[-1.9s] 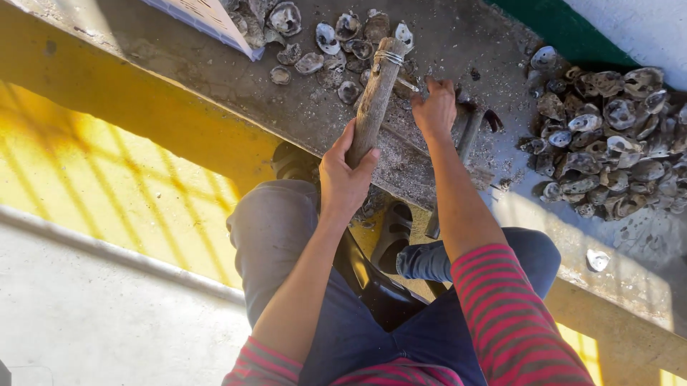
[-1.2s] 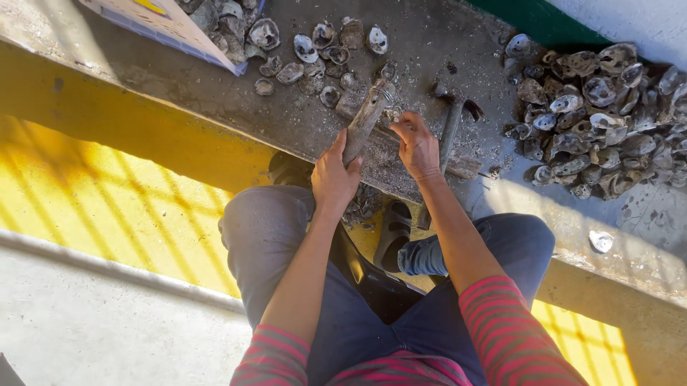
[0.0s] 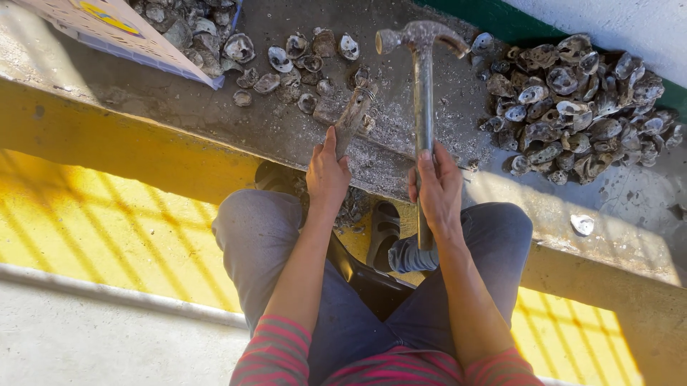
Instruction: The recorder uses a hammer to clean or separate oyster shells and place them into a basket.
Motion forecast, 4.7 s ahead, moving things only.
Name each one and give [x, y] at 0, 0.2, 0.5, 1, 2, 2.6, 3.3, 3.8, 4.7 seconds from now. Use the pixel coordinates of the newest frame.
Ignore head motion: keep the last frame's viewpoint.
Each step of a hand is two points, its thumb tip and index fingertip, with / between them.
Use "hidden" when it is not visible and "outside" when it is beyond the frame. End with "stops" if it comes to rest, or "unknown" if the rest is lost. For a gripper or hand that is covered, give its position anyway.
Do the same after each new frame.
wooden stick with wire-bound metal spike: [350, 122] [352, 120] [353, 123] [336, 127] [385, 134] [317, 105] [314, 92] [330, 111] [340, 125]
metal claw hammer: [423, 113] [432, 115] [401, 115] [403, 132] [420, 131] [420, 131] [420, 131] [420, 131] [424, 136]
small grey oyster shell: [367, 123] [367, 123] [367, 123] [367, 123] [413, 131] [432, 125] hidden hidden hidden
dark brown oyster shell: [362, 77] [362, 77] [362, 77] [362, 77] [362, 77] [362, 77] [352, 67] [355, 119] [367, 118]
left hand: [344, 161]/[327, 127] [345, 163]/[329, 127] [344, 163]/[330, 128] [344, 154]/[331, 138] [369, 171]/[360, 135] [330, 139]/[319, 116] [326, 134]/[307, 111] [336, 149]/[314, 124] [337, 162]/[318, 130]
right hand: [424, 151]/[413, 156] [428, 176]/[436, 142] [405, 171]/[415, 144] [401, 169]/[407, 146] [411, 133]/[411, 144] [442, 128]/[442, 132] [358, 81]/[371, 74] [363, 139]/[363, 129] [417, 154]/[419, 160]

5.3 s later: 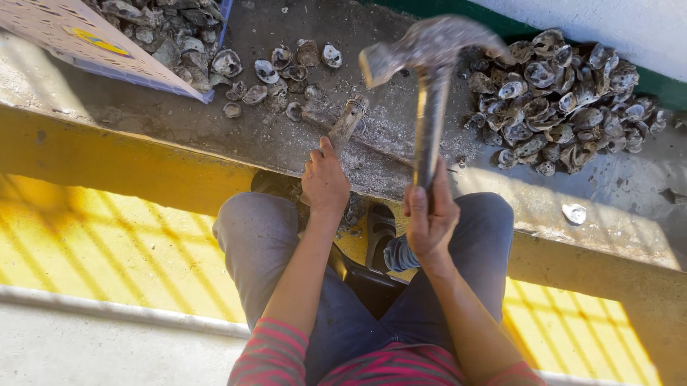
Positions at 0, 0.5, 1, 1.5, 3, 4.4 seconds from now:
wooden stick with wire-bound metal spike: [342, 129] [340, 133] [327, 136] [339, 128] [383, 149] [370, 157]
metal claw hammer: [430, 123] [372, 148] [407, 149] [406, 122] [414, 149] [414, 149]
dark brown oyster shell: [359, 127] [359, 127] [359, 127] [359, 127] [416, 141] [414, 144]
left hand: [336, 172]/[318, 137] [335, 168]/[319, 140] [332, 163]/[314, 147] [337, 165]/[316, 137] [375, 181]/[362, 156] [369, 182]/[368, 173]
right hand: [419, 186]/[436, 152] [390, 187]/[403, 157] [408, 171]/[413, 155] [411, 173]/[427, 142] [414, 151]/[412, 154] [419, 144]/[427, 144]

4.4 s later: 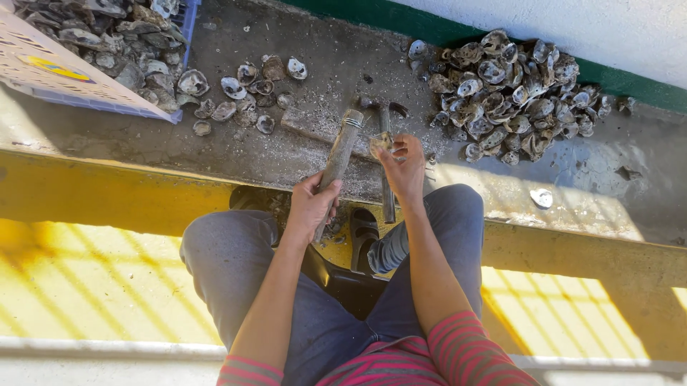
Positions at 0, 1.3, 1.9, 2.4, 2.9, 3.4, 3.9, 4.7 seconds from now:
wooden stick with wire-bound metal spike: [339, 159] [254, 134] [243, 123] [284, 135] [296, 140] [301, 134] [301, 132] [294, 137]
metal claw hammer: [386, 166] [386, 166] [386, 166] [386, 166] [382, 142] [363, 90] [335, 128] [379, 124]
dark brown oyster shell: [381, 144] [421, 66] hidden hidden hidden hidden hidden hidden
white oval oyster shell: [296, 69] [296, 69] [307, 71] [321, 128] [321, 128] [321, 128] [321, 128] [334, 114]
left hand: [340, 183]/[340, 175] [271, 151]/[266, 143] [260, 152]/[254, 143] [293, 163]/[271, 151] [299, 169]/[277, 150] [302, 165]/[279, 144] [302, 165]/[281, 149] [298, 162]/[274, 154]
right hand: [386, 143]/[394, 142] [391, 74]/[391, 67] [316, 71]/[312, 64] [343, 134]/[328, 121] [382, 159]/[377, 171] [384, 155]/[389, 121] [359, 184]/[366, 149] [378, 158]/[374, 164]

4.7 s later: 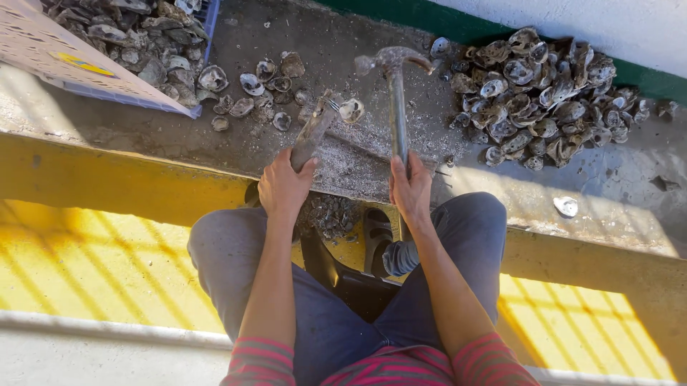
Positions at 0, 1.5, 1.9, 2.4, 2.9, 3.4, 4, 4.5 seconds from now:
wooden stick with wire-bound metal spike: [310, 134] [295, 135] [297, 131] [294, 127] [298, 132] [308, 135] stops
metal claw hammer: [398, 123] [391, 126] [391, 126] [391, 126] [391, 126] [394, 147] [361, 127] [347, 140]
white oval oyster shell: [351, 110] [347, 96] [355, 102] [350, 124] [328, 129] stops
left hand: [314, 160]/[290, 151] [302, 156]/[295, 169] [305, 152]/[295, 167] [302, 149]/[292, 163] [303, 154]/[289, 160] [314, 161]/[292, 154] [317, 160]/[295, 153] [316, 158]/[294, 148]
right hand: [395, 158]/[391, 163] [325, 141]/[330, 120] [365, 100]/[369, 96] [355, 115]/[353, 112] [350, 107]/[349, 98] [380, 172]/[390, 178] [375, 173]/[374, 177] [362, 174]/[367, 173]

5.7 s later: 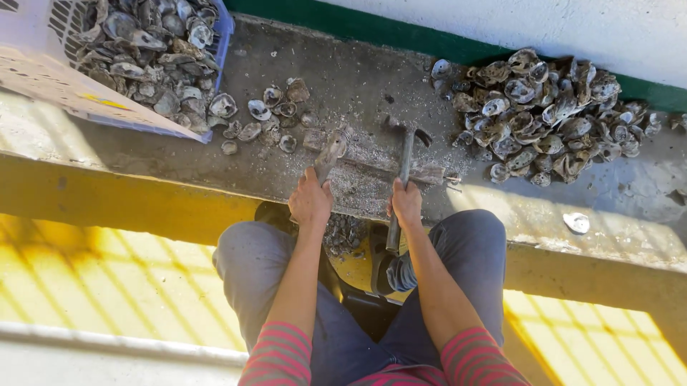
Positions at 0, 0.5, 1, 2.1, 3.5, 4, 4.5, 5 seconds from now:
wooden stick with wire-bound metal spike: [326, 161] [298, 168] [320, 185] [239, 170] [315, 158] stops
metal claw hammer: [405, 169] [404, 162] [405, 152] [405, 152] [405, 152] [403, 163] [379, 126] [360, 155]
white oval oyster shell: [340, 145] [321, 130] [373, 161] [430, 107] hidden hidden hidden hidden
left hand: [330, 183]/[311, 174] [309, 172]/[312, 184] [323, 196]/[323, 206] [252, 171]/[260, 183] [322, 181]/[303, 176] [325, 181]/[306, 179] stops
right hand: [399, 177]/[395, 190] [396, 176]/[405, 186] [360, 173]/[364, 145] [424, 106]/[427, 105] [371, 170]/[371, 155] [393, 178]/[396, 180] [386, 181]/[395, 151] [369, 203]/[378, 175]

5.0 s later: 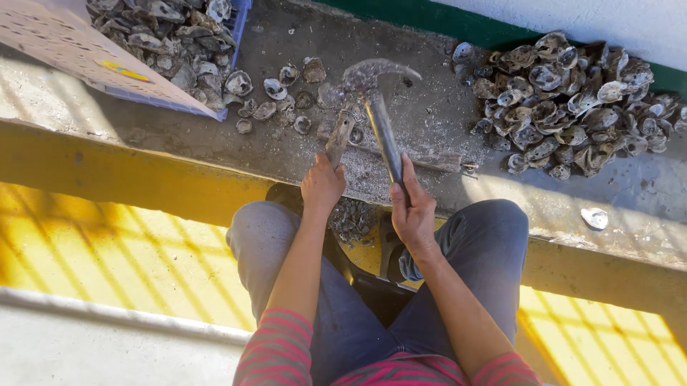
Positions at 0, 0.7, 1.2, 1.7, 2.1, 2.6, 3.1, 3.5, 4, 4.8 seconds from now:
wooden stick with wire-bound metal spike: [338, 139] [328, 145] [325, 127] [272, 124] [274, 116] [276, 119] [303, 127] [333, 141] [336, 142] [333, 149]
metal claw hammer: [384, 134] [419, 150] [413, 139] [407, 129] [407, 129] [407, 129] [407, 129] [407, 129] [415, 142] [352, 145]
dark cupped oyster shell: [355, 135] [355, 135] [342, 114] [345, 117] [511, 68] hidden hidden hidden hidden hidden
small round grey oyster shell: [327, 99] [327, 99] [327, 99] [327, 99] [327, 99] [327, 103] [353, 131] [351, 138] [351, 138] hidden
left hand: [343, 167]/[322, 163] [339, 160]/[335, 169] [334, 155]/[319, 156] [292, 140]/[289, 151] [297, 139]/[296, 152] [297, 139]/[296, 151] [318, 151]/[308, 161] [340, 165]/[322, 163] stops
right hand: [391, 185]/[402, 156] [411, 170]/[428, 153] [407, 155]/[412, 147] [351, 118]/[353, 108] [476, 91]/[494, 79] [330, 111]/[329, 89] [360, 119]/[357, 117] [403, 135]/[407, 127] [411, 153]/[407, 168] [374, 180]/[375, 196]

